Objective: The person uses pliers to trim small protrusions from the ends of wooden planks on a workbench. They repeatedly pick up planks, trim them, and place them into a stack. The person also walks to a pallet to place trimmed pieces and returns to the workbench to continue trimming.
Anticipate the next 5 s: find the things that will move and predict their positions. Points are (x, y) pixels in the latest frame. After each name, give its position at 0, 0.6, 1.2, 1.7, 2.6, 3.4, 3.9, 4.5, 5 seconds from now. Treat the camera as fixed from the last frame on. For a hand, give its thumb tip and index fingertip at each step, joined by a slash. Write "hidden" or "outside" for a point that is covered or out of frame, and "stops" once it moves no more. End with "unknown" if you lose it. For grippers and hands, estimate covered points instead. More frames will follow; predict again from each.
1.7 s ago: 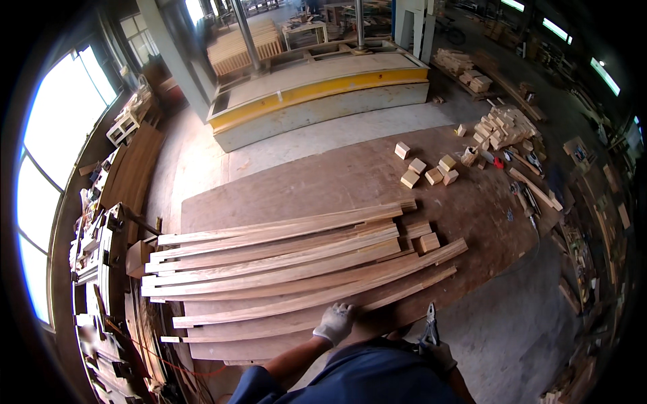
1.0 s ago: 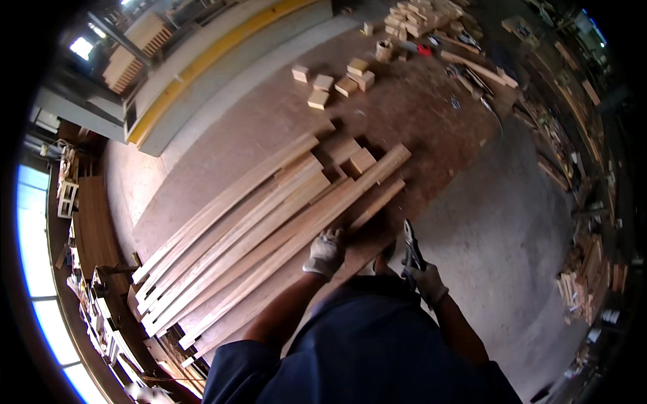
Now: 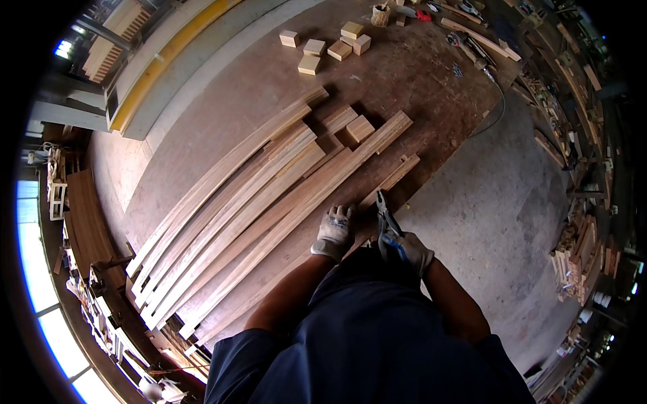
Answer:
metal pliers with dark handles: (385, 219) (386, 222) (401, 221) (407, 208) (403, 197) (411, 207) (405, 202) (400, 196) (402, 196)
long narrow wooden plank: (300, 263) (289, 275) (290, 273) (288, 272) (285, 272) (276, 259) (282, 259) stops
left hand: (351, 223)/(353, 205) (359, 228)/(357, 207) (360, 231)/(361, 205) (358, 226)/(357, 204) (352, 220)/(359, 203) (322, 238)/(322, 225) (328, 231)/(327, 220) stops
right hand: (386, 234)/(381, 241) (384, 237)/(379, 242) (410, 225)/(398, 242) (415, 221)/(418, 226) (415, 203)/(420, 190) (408, 221)/(407, 226) (405, 220)/(409, 219) (404, 214)/(410, 213) (403, 212)/(409, 219)

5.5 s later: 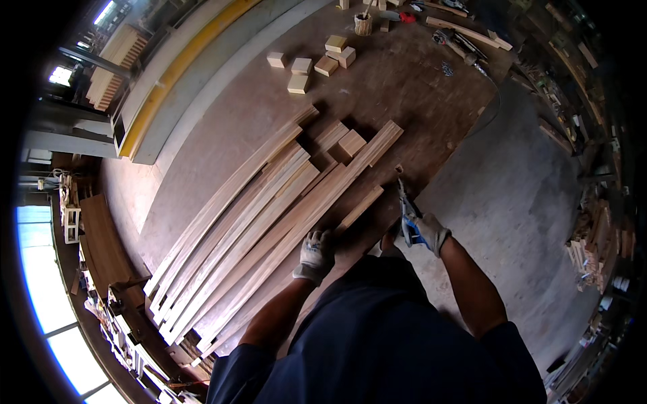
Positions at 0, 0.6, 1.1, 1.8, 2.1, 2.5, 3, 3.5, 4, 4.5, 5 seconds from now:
metal pliers with dark handles: (406, 205) (430, 165) (412, 164) (412, 164) (412, 164) (412, 164) (412, 164) (412, 164) (412, 164) (412, 164) hidden
long narrow wooden plank: (291, 273) (286, 276) (283, 280) (270, 299) (270, 326) (273, 351) (284, 334) (294, 322) (294, 321) (274, 331) (262, 321)
left hand: (330, 244)/(331, 231) (315, 266)/(302, 251) (295, 275)/(289, 265) (367, 297)/(359, 293) (358, 277)/(350, 275) (343, 281)/(348, 275) (333, 285)/(332, 281) (335, 298)/(344, 276) (338, 297)/(345, 273) (348, 259)/(358, 258) (348, 257)/(357, 257)
right hand: (405, 214)/(403, 221) (427, 170)/(431, 171) (399, 191)/(402, 167) (392, 174)/(385, 168) (407, 218)/(397, 210) (402, 273)/(393, 270) (398, 274)/(377, 251) (395, 278)/(368, 251) (397, 270)/(366, 250) (391, 244)/(360, 227) (409, 170)/(390, 158)

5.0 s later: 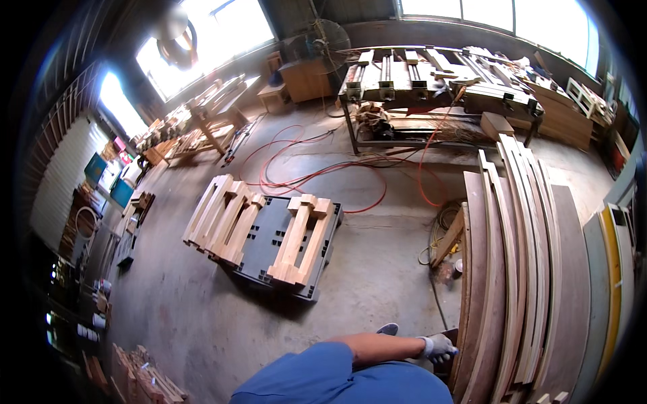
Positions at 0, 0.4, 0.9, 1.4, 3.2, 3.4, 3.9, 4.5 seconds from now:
left hand: (456, 349)/(449, 353) (375, 339)/(365, 338) (352, 346)/(348, 346) (343, 307)/(340, 309) (332, 216)/(333, 221) (338, 211)/(339, 215) (315, 185)/(317, 191) (277, 166)/(279, 168)
right hand: outside (471, 403)/(482, 402) (438, 374)/(444, 372) (427, 309)/(433, 307) (326, 133)/(327, 135) (321, 125)/(322, 128) (313, 118)/(315, 121) (330, 125)/(335, 126)

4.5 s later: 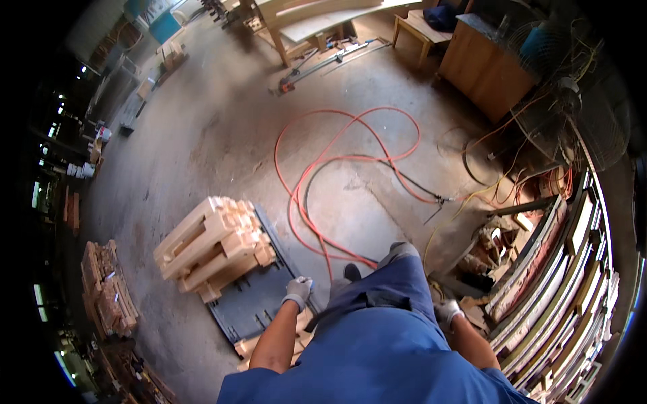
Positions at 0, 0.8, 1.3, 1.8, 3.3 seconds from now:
clear bottle with metal cap: (502, 27) (502, 27) (502, 27) (502, 27) (483, 6)
left hand: (311, 282)/(312, 281) (348, 185)/(345, 191) (364, 123)/(358, 127) (402, 54)/(402, 57) outside
right hand: (430, 306)/(433, 308) (440, 144)/(440, 153) (440, 89)/(438, 94) (474, 46)/(478, 52) (478, 7)/(480, 7)

